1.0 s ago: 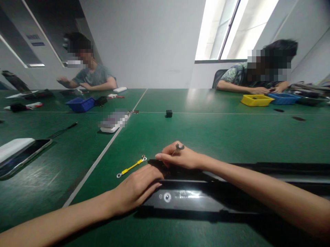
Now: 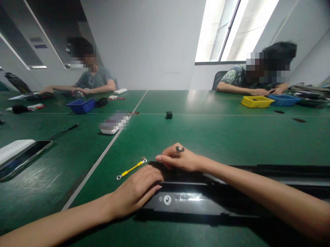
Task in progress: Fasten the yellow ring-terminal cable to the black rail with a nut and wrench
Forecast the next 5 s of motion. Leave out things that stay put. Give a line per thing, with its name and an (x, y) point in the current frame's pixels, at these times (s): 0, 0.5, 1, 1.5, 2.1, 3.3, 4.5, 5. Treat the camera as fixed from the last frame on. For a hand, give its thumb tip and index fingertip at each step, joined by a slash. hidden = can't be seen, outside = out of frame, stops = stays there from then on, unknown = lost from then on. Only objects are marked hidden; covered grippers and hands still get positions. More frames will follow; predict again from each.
silver open-end wrench: (176, 154) (176, 153) (176, 154) (177, 154) (177, 154) (178, 154) (174, 154) (167, 153)
right hand: (157, 159)/(170, 170) (157, 157)/(171, 168) (157, 159)/(174, 166) (157, 159)/(174, 168) (157, 163)/(175, 167) (158, 165)/(174, 170) (155, 167)/(173, 169) (159, 160)/(171, 169)

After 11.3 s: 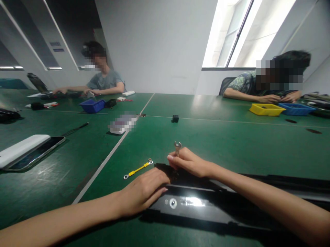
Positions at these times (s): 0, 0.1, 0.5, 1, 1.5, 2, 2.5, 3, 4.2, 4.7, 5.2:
right hand: (167, 156)/(179, 171) (167, 158)/(178, 171) (167, 158)/(178, 172) (168, 158)/(179, 171) (168, 159)/(180, 171) (167, 159)/(180, 172) (167, 160)/(179, 173) (167, 162)/(178, 174) (167, 161)/(178, 173) (167, 162)/(178, 173) (167, 165)/(179, 175)

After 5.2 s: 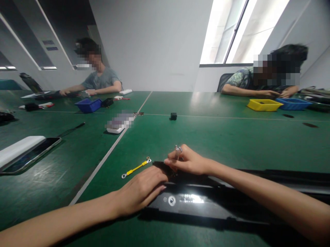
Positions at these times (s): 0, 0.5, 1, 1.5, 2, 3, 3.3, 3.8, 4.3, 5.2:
silver open-end wrench: (177, 158) (178, 158) (180, 158) (198, 169) (203, 177) (210, 181) (208, 175) (210, 175) (207, 175) (194, 170)
right hand: (165, 163)/(177, 173) (165, 164)/(177, 173) (164, 162)/(176, 173) (187, 174)/(184, 174) (200, 183)/(199, 177) (202, 184)/(197, 179) (204, 182)/(198, 176) (206, 181)/(198, 178) (211, 180)/(200, 174) (193, 172)/(191, 170)

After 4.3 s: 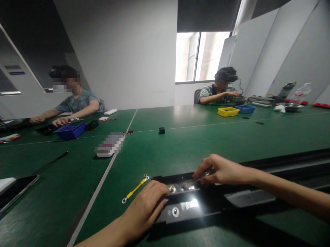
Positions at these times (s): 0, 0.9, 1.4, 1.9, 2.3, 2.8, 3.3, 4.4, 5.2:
silver open-end wrench: (199, 178) (189, 177) (186, 178) (186, 178) (186, 179) (186, 180) stops
right hand: (203, 181)/(194, 179) (188, 179)/(186, 178) (188, 179)/(185, 179) (187, 181)/(185, 180) (186, 182)/(184, 180) (186, 182)/(184, 180) (186, 181)/(185, 182) (187, 185)/(185, 186) (187, 178)/(185, 181)

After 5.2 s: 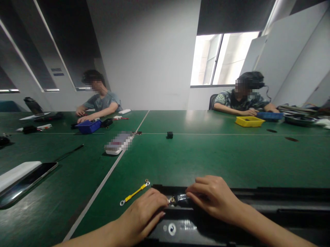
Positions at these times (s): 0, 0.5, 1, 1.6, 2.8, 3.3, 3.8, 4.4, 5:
right hand: (190, 193)/(188, 196) (192, 194)/(186, 190) (191, 193)/(186, 192) (190, 194)/(187, 195) (190, 204)/(188, 204) (189, 201)/(185, 197) (196, 201)/(190, 196) (189, 198)/(189, 199) (189, 201)/(190, 202)

